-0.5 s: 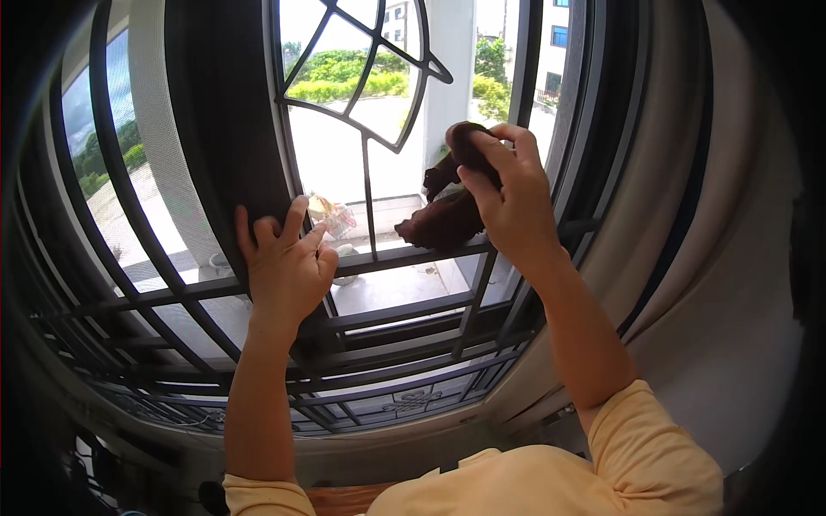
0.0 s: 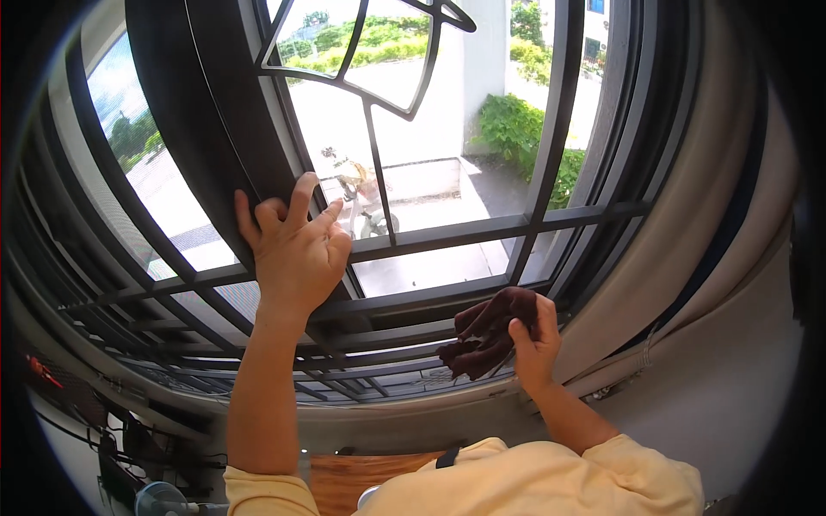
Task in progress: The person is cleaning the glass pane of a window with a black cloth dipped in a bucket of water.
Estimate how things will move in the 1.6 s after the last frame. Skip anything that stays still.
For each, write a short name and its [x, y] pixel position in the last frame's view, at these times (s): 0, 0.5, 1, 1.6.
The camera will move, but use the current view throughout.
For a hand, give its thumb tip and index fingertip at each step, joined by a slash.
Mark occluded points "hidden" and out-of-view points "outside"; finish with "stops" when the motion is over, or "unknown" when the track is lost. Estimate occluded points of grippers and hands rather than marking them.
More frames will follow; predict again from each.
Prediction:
dark cleaning cloth: [490, 332] [534, 156] [482, 267] [429, 280]
right hand: [511, 322]/[523, 297] [493, 184]/[497, 155] [500, 292]/[485, 288] [427, 225]/[430, 197]

